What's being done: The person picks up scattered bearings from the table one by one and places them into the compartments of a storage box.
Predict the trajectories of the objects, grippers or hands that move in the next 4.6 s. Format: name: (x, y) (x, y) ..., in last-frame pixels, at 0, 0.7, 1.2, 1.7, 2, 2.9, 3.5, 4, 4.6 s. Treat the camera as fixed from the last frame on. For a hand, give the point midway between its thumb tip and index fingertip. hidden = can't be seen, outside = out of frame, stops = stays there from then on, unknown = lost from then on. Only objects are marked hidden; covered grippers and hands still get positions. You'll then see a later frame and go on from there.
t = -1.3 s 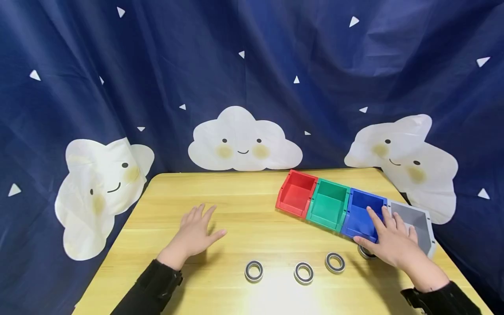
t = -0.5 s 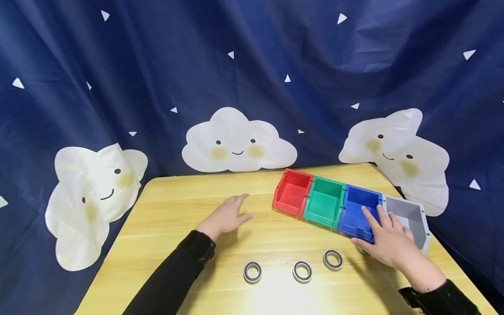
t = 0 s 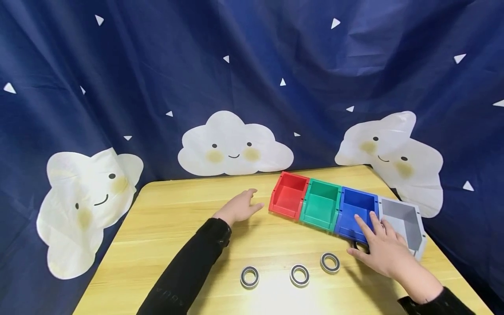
red, green, blue and gray storage box: (339, 211) (339, 211) (339, 211) (339, 210) (333, 208) (304, 207) (288, 215) (279, 219) (276, 222)
left hand: (259, 198) (278, 189) (277, 194) (277, 197) (272, 196) (240, 207) (222, 220) (212, 227) (209, 231)
right hand: (351, 232) (354, 238) (364, 247) (364, 251) (365, 253) (363, 251) (359, 247) (358, 245) (355, 242)

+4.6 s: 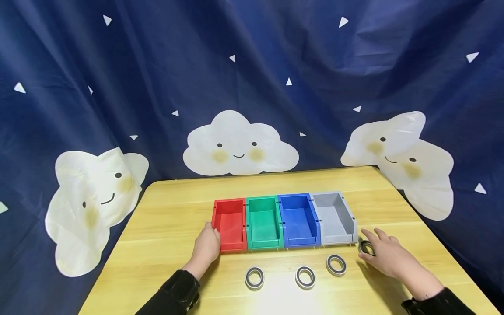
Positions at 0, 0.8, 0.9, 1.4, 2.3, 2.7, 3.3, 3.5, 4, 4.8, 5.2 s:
metal ring bearing: (368, 249) (367, 249) (366, 249) (365, 249) (365, 248) (366, 248) (371, 240) (369, 236) (355, 221) (338, 215) (331, 215)
right hand: (361, 244) (361, 248) (361, 249) (362, 251) (362, 248) (364, 249) (369, 242) (367, 238) (352, 227) (336, 221) (329, 219)

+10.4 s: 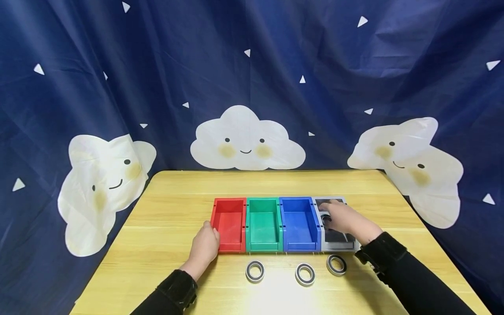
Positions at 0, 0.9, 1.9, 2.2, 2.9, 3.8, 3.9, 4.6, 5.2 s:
right hand: (323, 219) (331, 242) (332, 267) (332, 269) (330, 272) (331, 277) (331, 277) (332, 275) (334, 267)

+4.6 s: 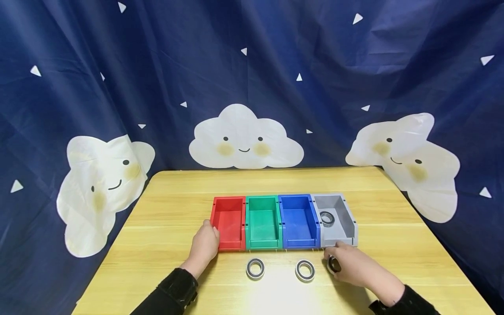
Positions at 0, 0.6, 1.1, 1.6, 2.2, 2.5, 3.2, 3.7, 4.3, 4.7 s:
metal ring bearing: (334, 264) (338, 255) (337, 247) (334, 239) (324, 229) (318, 225) (310, 218) (301, 214) (295, 213) (292, 214)
right hand: (331, 271) (334, 263) (333, 255) (329, 246) (320, 236) (314, 231) (307, 224) (299, 219) (292, 217) (290, 218)

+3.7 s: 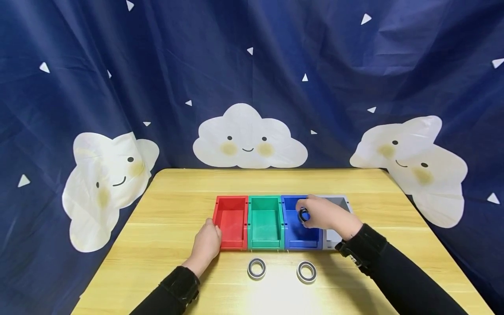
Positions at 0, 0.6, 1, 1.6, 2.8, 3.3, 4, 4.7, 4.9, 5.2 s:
metal ring bearing: (304, 215) (297, 214) (295, 215) (294, 218) stops
right hand: (301, 220) (294, 217) (293, 219) stops

